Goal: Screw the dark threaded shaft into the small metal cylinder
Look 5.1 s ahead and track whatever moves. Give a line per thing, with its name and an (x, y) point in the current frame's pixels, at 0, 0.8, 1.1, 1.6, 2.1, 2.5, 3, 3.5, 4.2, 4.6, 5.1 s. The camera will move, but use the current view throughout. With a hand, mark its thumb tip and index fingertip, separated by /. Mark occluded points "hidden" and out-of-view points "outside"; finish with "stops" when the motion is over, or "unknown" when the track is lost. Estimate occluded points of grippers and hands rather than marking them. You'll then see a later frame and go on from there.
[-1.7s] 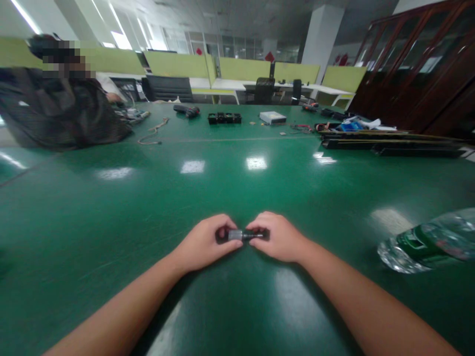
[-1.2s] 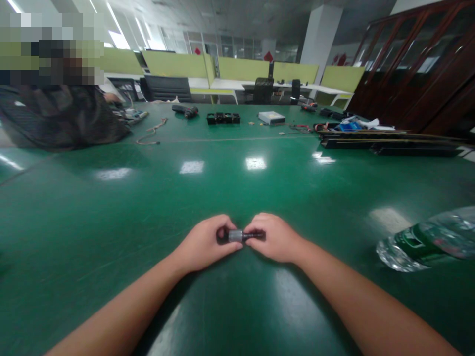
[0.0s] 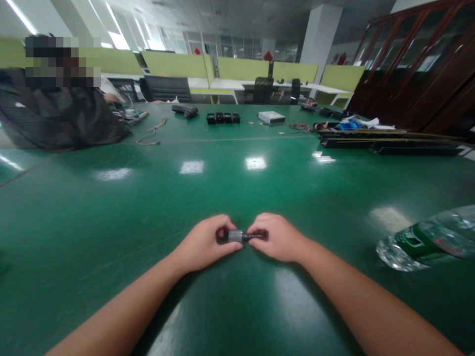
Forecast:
right hand: (252, 242)/(248, 239) (254, 241)/(251, 240) (255, 241)/(253, 239) (259, 240)/(256, 238) (269, 235)/(265, 235) (258, 243)/(245, 226) (260, 238)/(254, 233) (256, 239)/(253, 237) (250, 241)/(248, 237) stops

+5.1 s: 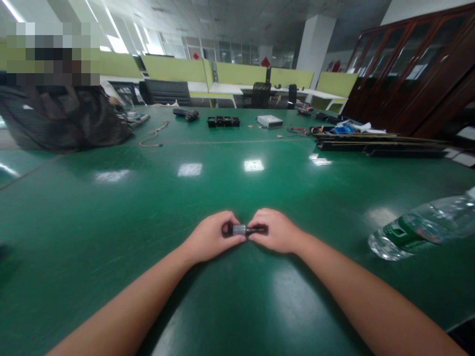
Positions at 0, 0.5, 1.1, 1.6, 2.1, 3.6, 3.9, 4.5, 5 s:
right hand: (251, 236)/(248, 232) (252, 237)/(249, 233) (255, 237)/(251, 233) (254, 236)/(253, 233) (257, 235)/(256, 233) (261, 236)/(252, 224) (262, 235)/(251, 219) (257, 236)/(251, 229) (252, 237)/(249, 230)

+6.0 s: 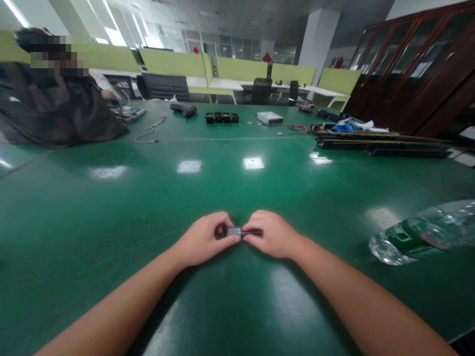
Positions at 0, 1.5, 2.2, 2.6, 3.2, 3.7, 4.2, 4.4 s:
right hand: (244, 238)/(242, 236) (251, 239)/(248, 238) (252, 239)/(250, 237) (255, 239)/(253, 237) (259, 239)/(257, 237) (269, 236)/(267, 235) (253, 242)/(243, 226) (257, 239)/(245, 223)

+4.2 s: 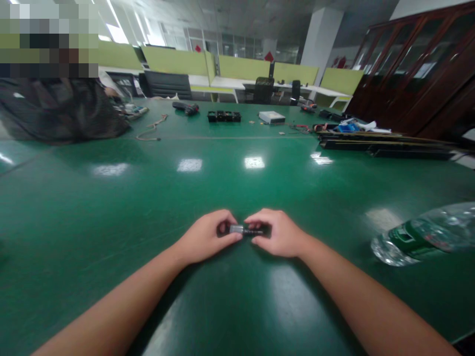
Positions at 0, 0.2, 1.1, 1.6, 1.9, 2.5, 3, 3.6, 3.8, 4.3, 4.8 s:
right hand: (256, 240)/(245, 225) (259, 238)/(247, 221) (249, 237)/(248, 235) (247, 236)/(245, 234) (248, 236)/(246, 234) (250, 238)/(246, 236) (251, 239)/(250, 236) (253, 239)/(253, 237) (255, 239)/(256, 237) (261, 239)/(261, 236) (268, 235)/(269, 234)

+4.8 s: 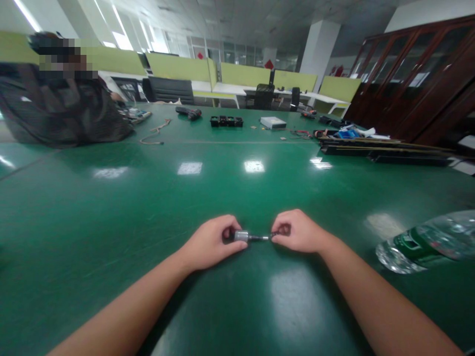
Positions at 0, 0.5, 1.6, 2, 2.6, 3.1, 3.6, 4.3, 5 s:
right hand: (274, 240)/(275, 239) (262, 245)/(254, 232) (257, 251)/(252, 240) (255, 248)/(253, 242) (257, 246)/(254, 242) (258, 246)/(255, 244) (260, 247)/(258, 245) (263, 246)/(263, 245) (266, 246)/(267, 244)

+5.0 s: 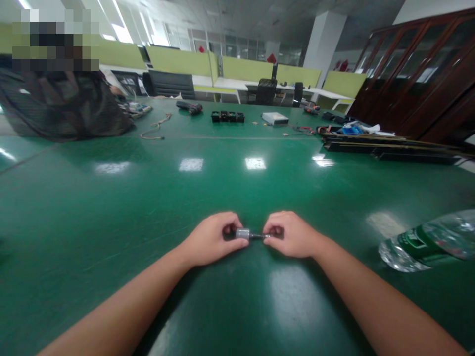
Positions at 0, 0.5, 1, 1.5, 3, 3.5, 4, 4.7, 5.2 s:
right hand: (266, 242)/(267, 240) (271, 241)/(270, 238) (275, 239)/(274, 238) (262, 242)/(251, 223) (255, 241)/(253, 237) stops

